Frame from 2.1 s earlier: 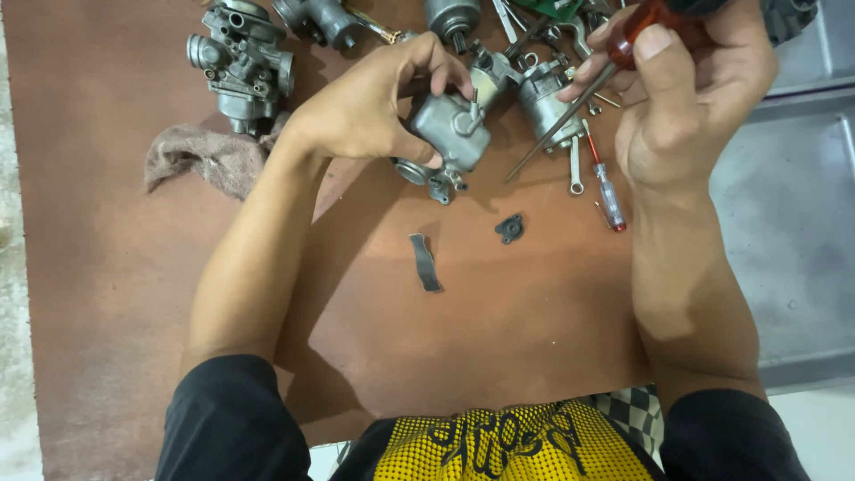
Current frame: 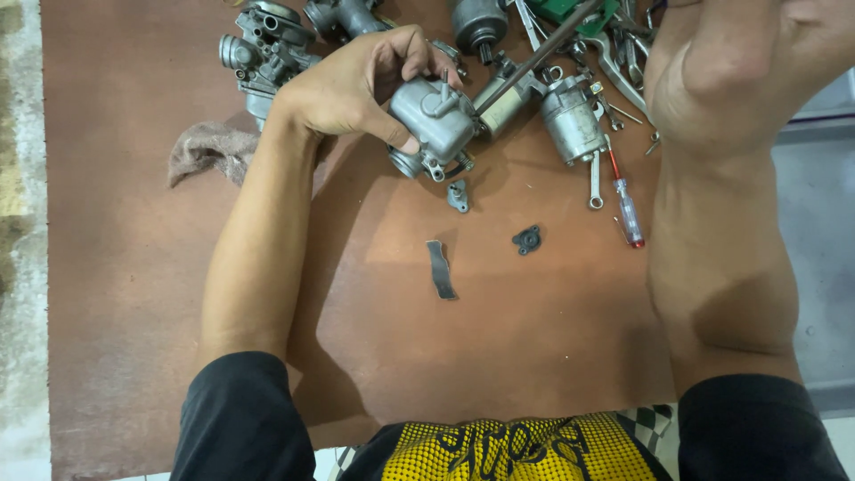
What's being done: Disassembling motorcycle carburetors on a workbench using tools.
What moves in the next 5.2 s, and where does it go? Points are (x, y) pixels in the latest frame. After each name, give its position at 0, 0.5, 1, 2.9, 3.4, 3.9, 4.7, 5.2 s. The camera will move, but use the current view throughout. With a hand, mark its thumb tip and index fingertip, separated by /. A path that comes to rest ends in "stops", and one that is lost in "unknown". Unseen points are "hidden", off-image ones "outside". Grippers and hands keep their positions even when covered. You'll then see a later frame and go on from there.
large screwdriver with red and black handle: hidden hidden (547, 16) hidden outside outside stops

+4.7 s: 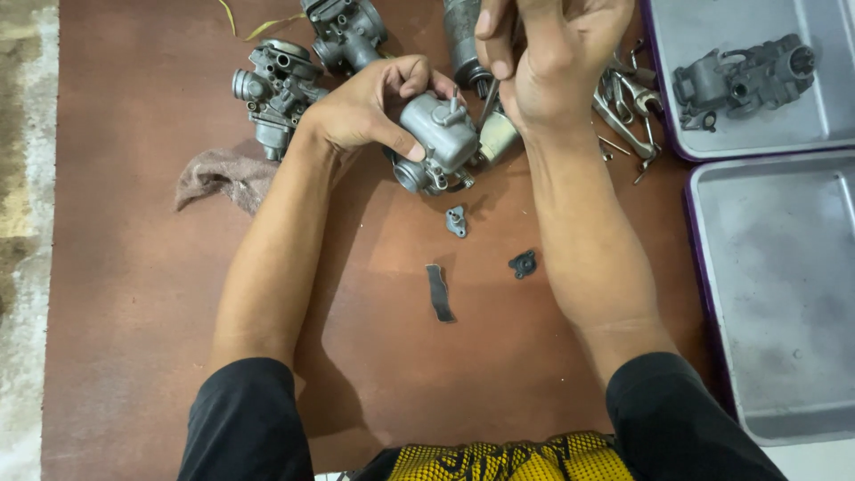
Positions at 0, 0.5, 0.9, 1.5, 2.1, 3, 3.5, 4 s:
large screwdriver with red and black handle: (512, 43) (510, 43) (503, 44) (508, 46) (511, 44) (565, 73) (541, 134) (533, 139)
right hand: outside outside outside outside outside (567, 68)/(559, 70) (545, 138)/(550, 118) (510, 133)/(511, 105)

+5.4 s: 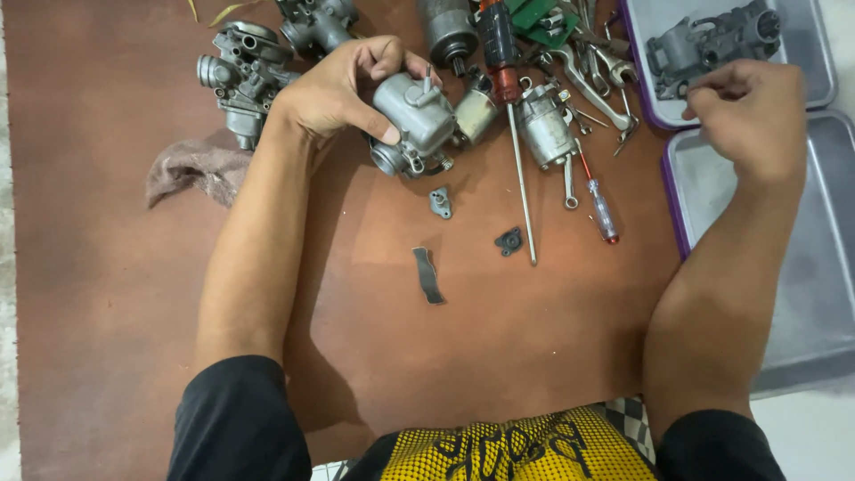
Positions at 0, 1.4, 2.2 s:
small silver flange cover: (441, 202) (489, 165) hidden
right hand: (700, 102)/(692, 91) (510, 162)/(506, 146) (719, 84)/(754, 48)

